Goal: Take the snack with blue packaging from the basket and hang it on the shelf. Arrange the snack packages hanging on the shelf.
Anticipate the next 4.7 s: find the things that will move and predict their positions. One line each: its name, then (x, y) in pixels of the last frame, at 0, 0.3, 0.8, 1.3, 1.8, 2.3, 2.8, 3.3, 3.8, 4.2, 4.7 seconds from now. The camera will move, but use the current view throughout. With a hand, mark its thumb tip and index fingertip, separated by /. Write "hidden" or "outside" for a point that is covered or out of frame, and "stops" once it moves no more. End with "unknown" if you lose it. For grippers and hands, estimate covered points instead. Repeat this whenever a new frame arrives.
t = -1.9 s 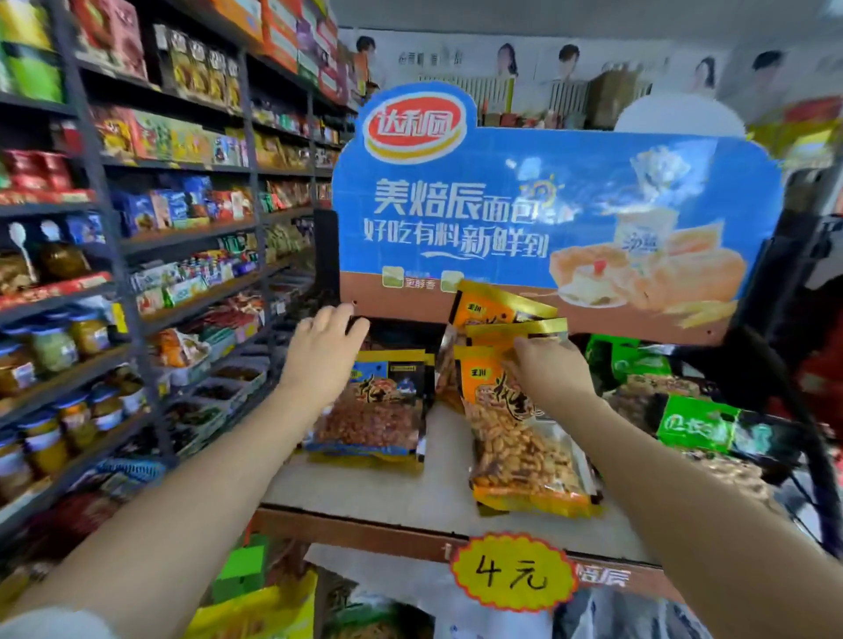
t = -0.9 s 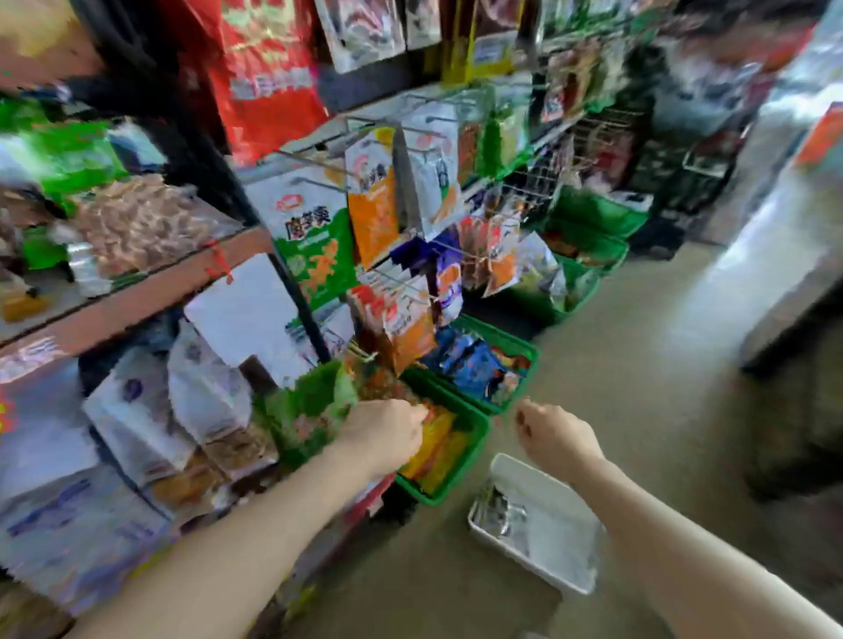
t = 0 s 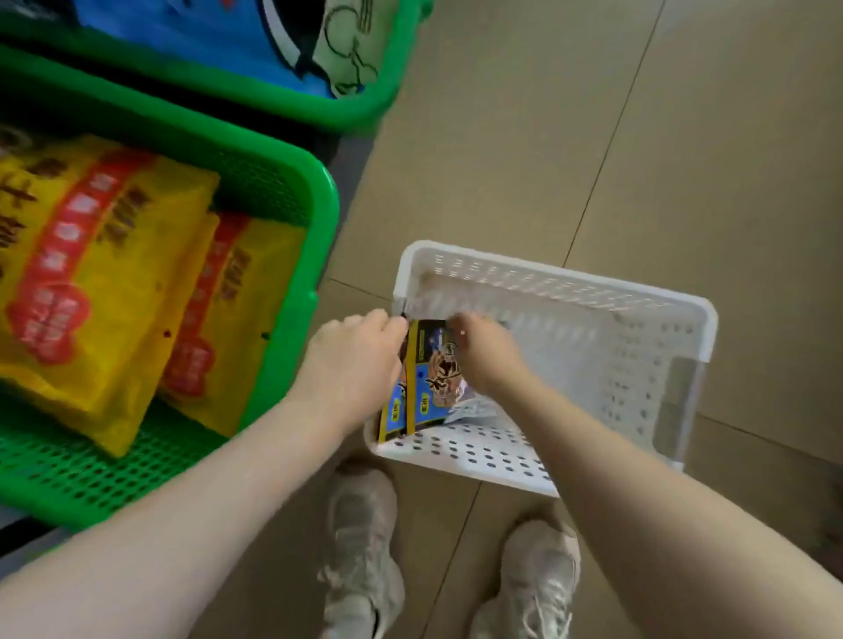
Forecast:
blue peanut packet: (437, 373) (447, 386) (517, 406) (601, 392) hidden hidden hidden hidden hidden hidden hidden
blue peanut packet: (394, 408) (394, 408) (471, 368) (530, 366) hidden hidden hidden hidden hidden hidden hidden
left hand: (401, 339)/(401, 329) (381, 375)/(395, 369) (412, 398)/(428, 372) (468, 410)/(492, 404) unknown
right hand: (462, 338)/(447, 321) (448, 324)/(437, 324) (542, 360)/(535, 356) (627, 423)/(639, 417) unknown

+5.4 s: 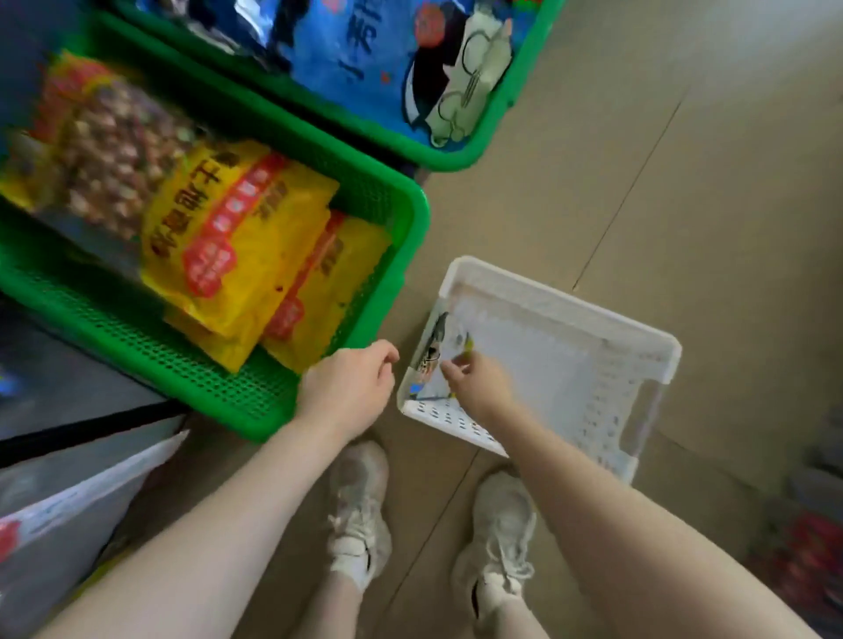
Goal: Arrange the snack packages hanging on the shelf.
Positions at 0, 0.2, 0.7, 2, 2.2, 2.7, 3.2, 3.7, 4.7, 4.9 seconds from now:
blue peanut packet: (437, 358) (435, 358) (528, 370) hidden hidden hidden hidden hidden hidden hidden
left hand: (390, 359)/(396, 353) (403, 352)/(410, 348) (375, 316)/(395, 313) unknown
right hand: (443, 361)/(451, 370) (417, 338)/(425, 351) (548, 359)/(554, 392) unknown

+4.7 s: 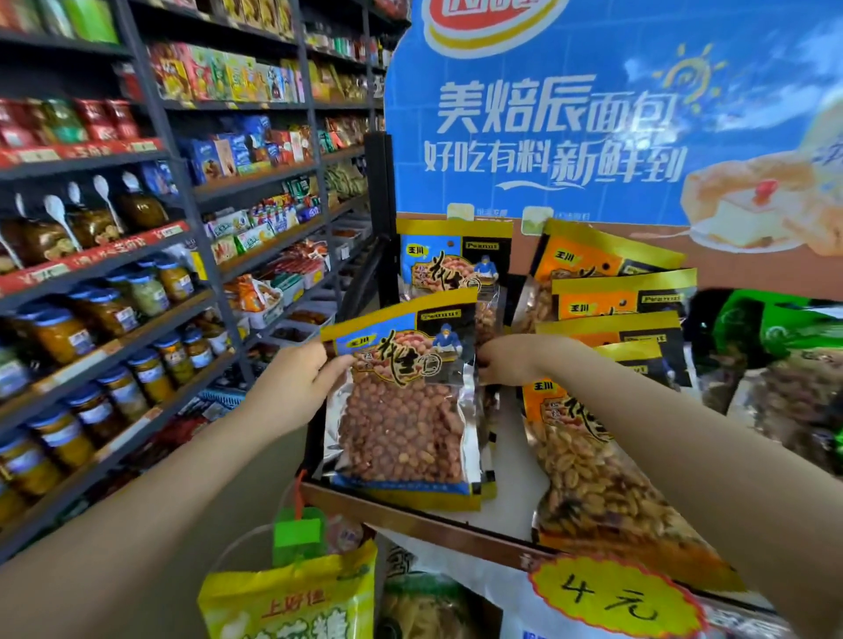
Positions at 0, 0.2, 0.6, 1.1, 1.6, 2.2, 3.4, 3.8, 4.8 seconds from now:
blue peanut packet: (485, 461) (485, 461) (440, 392) (387, 311) (397, 306) hidden (483, 287) (470, 294) hidden
blue peanut packet: (454, 274) (458, 268) (468, 257) (467, 250) (473, 262) (453, 270) (474, 249) (438, 273) (478, 280)
blue peanut packet: (403, 402) (400, 396) (411, 401) (421, 405) (423, 408) (422, 406) (398, 415) (405, 403) (455, 395)
left hand: (350, 351)/(330, 382) (351, 350)/(352, 325) (357, 348)/(364, 348) (393, 342)/(403, 315) (396, 347)/(408, 329) (398, 363)/(412, 350) (368, 364)/(363, 309) (378, 325)/(385, 308) (461, 449)/(490, 362)
right hand: (462, 378)/(497, 385) (466, 380)/(498, 388) (490, 343)/(484, 350) (492, 306)/(491, 323) (488, 323)/(477, 326) (494, 258)/(503, 251) (450, 248)/(452, 241) (465, 259)/(488, 256) (506, 272)/(525, 280)

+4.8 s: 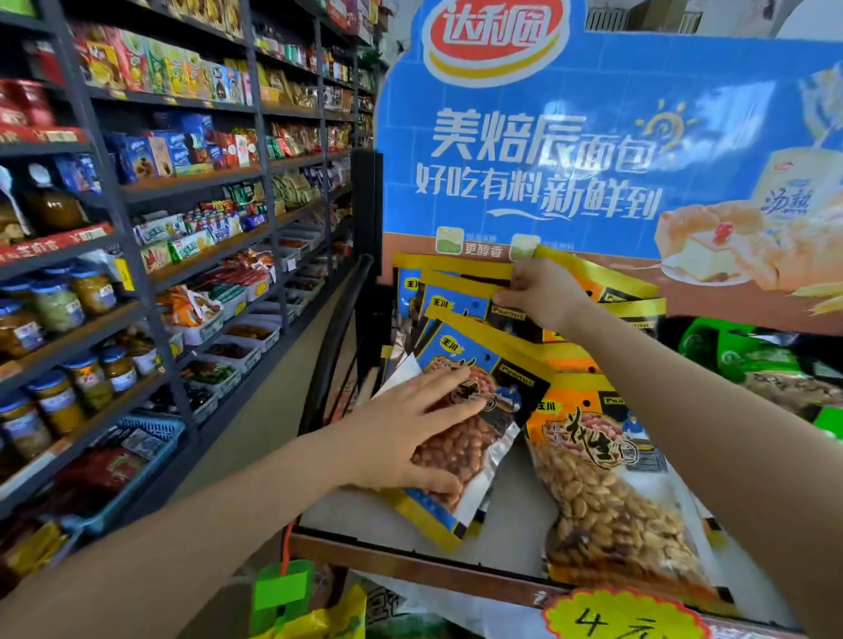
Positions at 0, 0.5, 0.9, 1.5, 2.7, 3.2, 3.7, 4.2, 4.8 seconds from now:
blue peanut packet: (464, 303) (458, 303) (464, 307) (465, 285) (436, 307) stops
blue peanut packet: (454, 424) (433, 413) (429, 416) (430, 396) (432, 401) (426, 406) (424, 421) stops
blue peanut packet: (411, 283) (411, 283) (411, 283) (411, 283) (413, 258) (443, 262) stops
orange peanut packet: (613, 485) (613, 485) (613, 485) (613, 485) (613, 485) (613, 485) (630, 483) (637, 460) (603, 387)
orange peanut packet: (569, 358) (569, 358) (569, 358) (569, 358) (569, 358) (569, 358) (590, 366) (606, 344) (588, 278)
orange peanut packet: (630, 318) (630, 318) (630, 318) (630, 318) (630, 318) (572, 322) (615, 331) (632, 326) (594, 295)
left hand: (461, 482)/(486, 388) (469, 456)/(415, 375) (448, 471)/(436, 381) (441, 470)/(448, 349) (436, 470)/(437, 362) (464, 451)/(464, 377) (607, 558)/(609, 450) (622, 540)/(607, 415) (571, 425)/(517, 343)
right hand: (494, 296)/(514, 305) (496, 281)/(518, 277) (495, 362)/(505, 370) (522, 307)/(520, 298) (476, 270)/(453, 257) (572, 329)/(560, 322) (589, 374)/(589, 363) (578, 352)/(584, 345) (585, 286)/(582, 259)

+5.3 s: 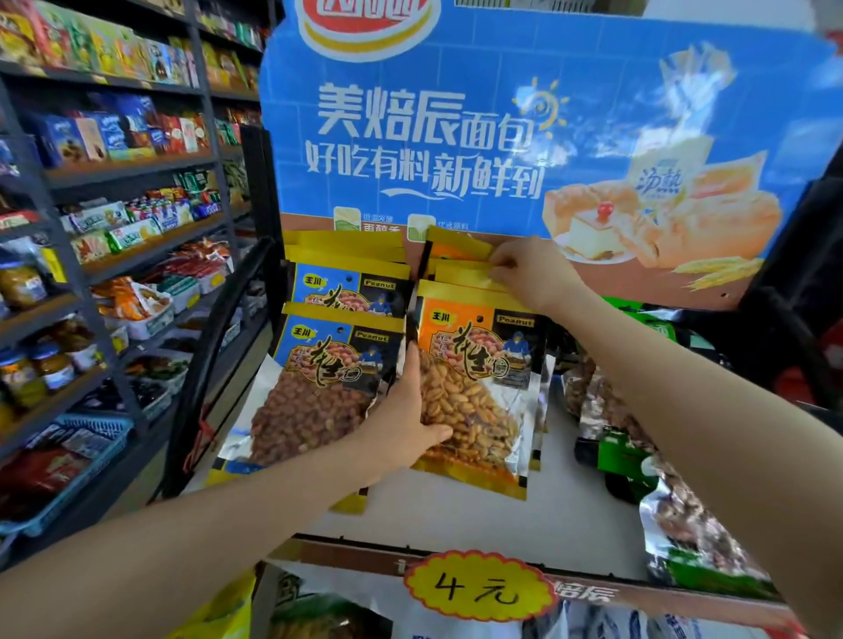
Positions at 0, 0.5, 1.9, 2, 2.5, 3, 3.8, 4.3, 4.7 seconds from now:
orange peanut packet: (472, 386) (475, 391) (495, 401) (496, 404) (493, 395) (503, 404) (511, 404) stops
orange peanut packet: (464, 274) (459, 285) (506, 295) (507, 295) (495, 287) (500, 293) (510, 302) stops
orange peanut packet: (458, 253) hidden (507, 274) (507, 274) (499, 270) (506, 272) stops
orange peanut packet: (458, 238) (460, 255) (501, 246) stops
green and black peanut packet: (718, 507) (718, 507) (718, 507) (718, 507) (718, 507) (718, 507) (718, 507) (783, 498) (808, 499)
green and black peanut packet: (651, 351) (651, 351) (651, 351) (651, 351) (651, 351) (651, 351) (655, 359) (639, 351) (668, 349)
left hand: (456, 426)/(415, 335) (455, 432)/(414, 341) (468, 428)/(419, 355) (473, 441)/(424, 358) (478, 452)/(422, 353) (496, 463)/(427, 363) (626, 420)/(602, 393) (701, 418)/(597, 360) (702, 401)/(623, 329)
right hand: (495, 267)/(489, 272) (491, 271)/(480, 260) (548, 305)/(585, 286) (544, 312)/(581, 297) (549, 280)/(559, 282) (542, 287)/(545, 296) (704, 401)/(684, 379) (652, 340)/(639, 299) (677, 331)/(654, 322)

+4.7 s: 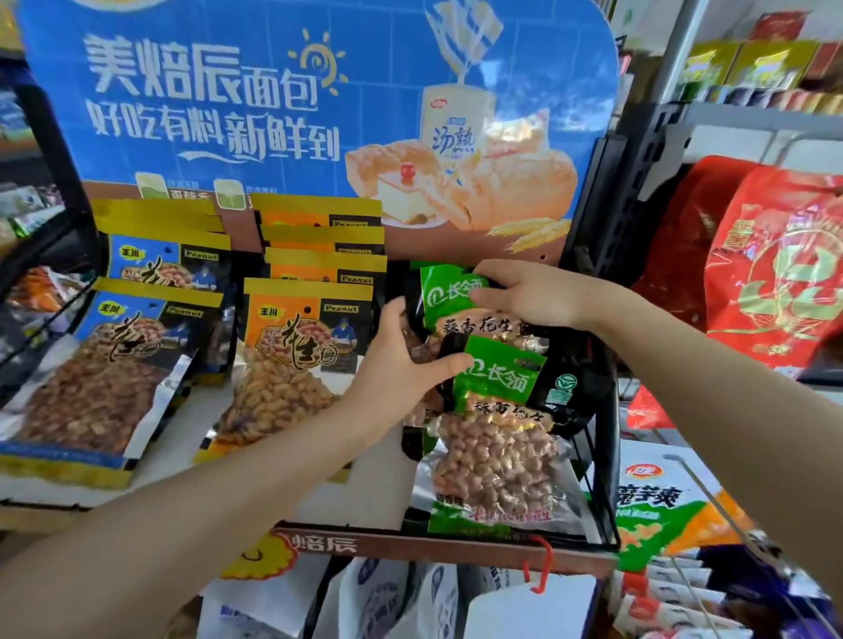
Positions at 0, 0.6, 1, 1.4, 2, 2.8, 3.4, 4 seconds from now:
green and black peanut packet: (501, 437) (493, 446) (389, 429) (383, 433) (411, 427) (471, 426) (498, 442) (503, 444)
green and black peanut packet: (477, 310) (493, 328) (385, 295) (388, 299) (437, 293) (453, 299) (468, 309) (480, 308)
green and black peanut packet: (421, 283) (421, 283) (508, 382) (508, 386) (419, 314) stops
left hand: (473, 355)/(420, 290) (452, 369)/(444, 294) (347, 335)/(344, 270) (340, 337)/(337, 270) (389, 318)/(395, 285) (436, 498)/(396, 365) (468, 486)/(420, 355) (482, 413)/(410, 329)
right hand: (462, 289)/(461, 283) (464, 219)/(454, 287) (490, 338)/(507, 326) (486, 341)/(509, 310) (500, 217)/(487, 234) (471, 329)/(481, 344) (449, 341)/(468, 277) (455, 343)/(484, 269)

